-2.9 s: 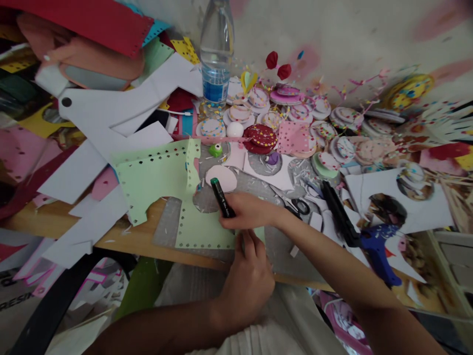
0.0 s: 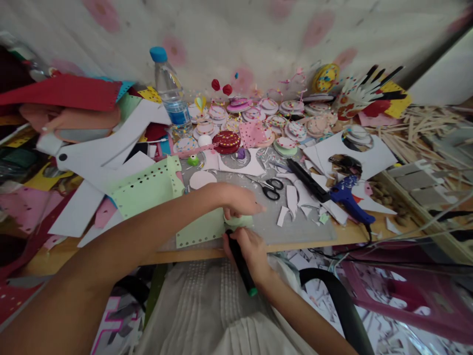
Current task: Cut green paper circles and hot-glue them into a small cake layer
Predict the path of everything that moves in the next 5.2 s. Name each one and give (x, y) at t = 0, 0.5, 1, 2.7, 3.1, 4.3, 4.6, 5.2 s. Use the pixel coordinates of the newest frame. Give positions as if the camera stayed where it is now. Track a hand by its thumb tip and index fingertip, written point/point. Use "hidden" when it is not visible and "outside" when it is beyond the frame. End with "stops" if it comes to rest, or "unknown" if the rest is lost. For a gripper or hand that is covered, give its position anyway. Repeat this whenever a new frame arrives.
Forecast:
light green perforated paper sheet: (170, 189) (170, 189) (170, 189) (170, 189) (170, 189) (170, 189) (170, 189) (191, 216)
small green paper circle: (236, 220) (235, 220) hidden hidden hidden (102, 147) (118, 155) (118, 155)
black marker with green end: (242, 263) (268, 258) (317, 224) (283, 163) (290, 169) stops
black-handled scissors: (266, 185) (266, 185) (266, 185) (266, 185) (265, 185) (295, 198) (293, 186) (265, 193)
right hand: (230, 235)/(233, 245) (247, 234)/(252, 241) (294, 212)/(291, 212) (283, 169)/(288, 163) (276, 182)/(274, 181) (297, 202)/(298, 195) (285, 190)/(283, 195) (261, 194)/(260, 198)

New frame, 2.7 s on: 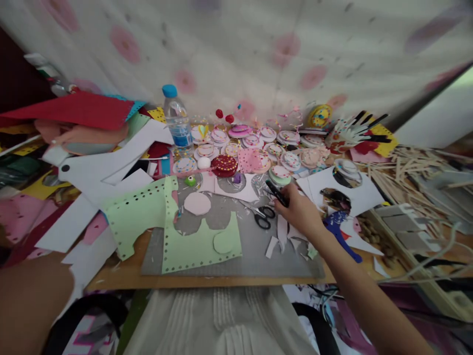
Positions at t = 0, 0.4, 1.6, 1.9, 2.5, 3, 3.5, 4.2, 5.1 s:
light green perforated paper sheet: (176, 235) (176, 235) (176, 235) (176, 235) (185, 239) (207, 208) (213, 189) (205, 177) (201, 182)
small green paper circle: hidden hidden (109, 165) (122, 172) stops
black marker with green end: (278, 194) (284, 202) stops
black-handled scissors: (259, 213) (259, 214) (287, 232) (285, 222) (258, 225) (256, 206) (245, 195) (264, 192) (229, 221)
right hand: (277, 201)/(283, 196) (270, 213)/(267, 211) (288, 237)/(290, 229) (276, 226)/(275, 228) (253, 226)/(253, 228) (245, 214)/(245, 209) (231, 206)/(236, 198) (250, 196)/(247, 198) (221, 224)/(223, 232)

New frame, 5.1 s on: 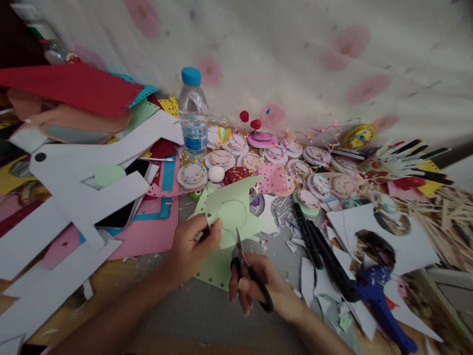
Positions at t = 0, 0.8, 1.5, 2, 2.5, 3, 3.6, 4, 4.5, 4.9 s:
light green perforated paper sheet: (225, 232) (224, 233) (233, 233) (234, 232) (237, 231) stops
black-handled scissors: (245, 268) (245, 263) (252, 262) (255, 264) (257, 265) stops
left hand: (218, 223)/(207, 242) (215, 220)/(205, 238) (224, 227)/(213, 243) (225, 228)/(215, 245) (234, 236)/(225, 253) (234, 239)/(226, 256) (233, 242)/(226, 257) stops
right hand: (238, 285)/(236, 284) (233, 282)/(243, 281) (247, 277)/(242, 277) (246, 278)/(249, 279) (250, 279)/(254, 284) (254, 279)/(255, 287) (255, 280)/(255, 287) stops

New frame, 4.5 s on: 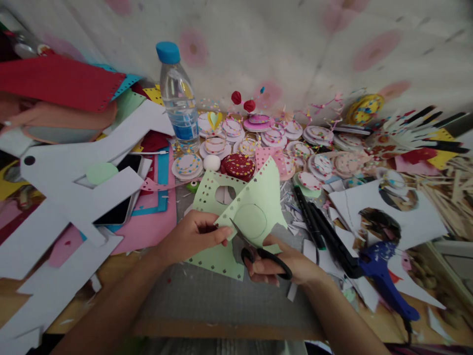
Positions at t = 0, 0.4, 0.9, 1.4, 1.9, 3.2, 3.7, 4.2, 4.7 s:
left hand: (231, 231)/(224, 246) (230, 232)/(223, 247) (232, 230)/(227, 246) (235, 231)/(233, 246) (224, 223)/(217, 240) (228, 227)/(221, 247) (230, 227)/(222, 249) (224, 218)/(220, 237) (227, 222)/(223, 239)
right hand: (254, 268)/(253, 272) (252, 268)/(254, 274) (250, 266)/(255, 268) (252, 267)/(249, 264) (252, 267)/(251, 261) (255, 265)/(256, 270) stops

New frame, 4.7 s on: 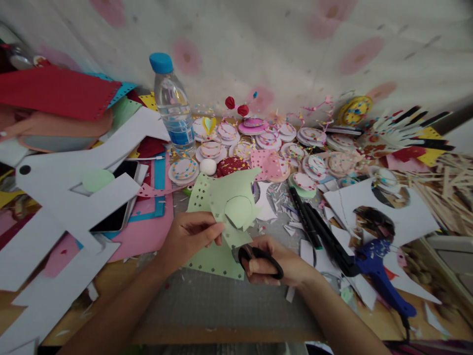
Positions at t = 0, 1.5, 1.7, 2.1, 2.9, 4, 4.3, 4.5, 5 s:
right hand: (251, 267)/(254, 272) (253, 271)/(247, 280) (249, 273)/(242, 285) (250, 276)/(245, 286) (245, 272)/(248, 280) (249, 272)/(251, 279) (249, 272)/(248, 280) (250, 278)/(251, 281) (252, 272)/(248, 280)

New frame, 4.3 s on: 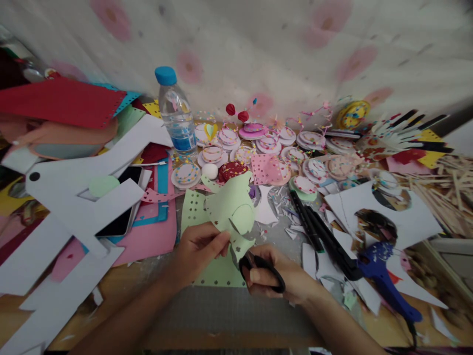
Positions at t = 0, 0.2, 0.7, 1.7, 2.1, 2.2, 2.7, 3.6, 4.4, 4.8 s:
light green perforated paper sheet: (223, 222) (224, 222) (221, 219) (224, 221) (224, 221) (224, 222) (219, 241) (218, 244) (221, 247) (225, 252)
left hand: (227, 233)/(223, 255) (220, 225)/(220, 244) (225, 230)/(219, 250) (226, 230)/(220, 252) (230, 230)/(223, 258) (231, 232)/(229, 261) (204, 209)/(213, 195) (218, 224)/(213, 230) (221, 229)/(222, 228) (229, 238)/(228, 237)
right hand: (252, 275)/(251, 284) (253, 282)/(254, 285) (254, 275)/(251, 284) (253, 269)/(257, 280) (252, 269)/(250, 277) (254, 268)/(251, 276) (255, 288)/(260, 291) (254, 280)/(260, 282) (254, 275)/(260, 280) (256, 273)/(262, 280)

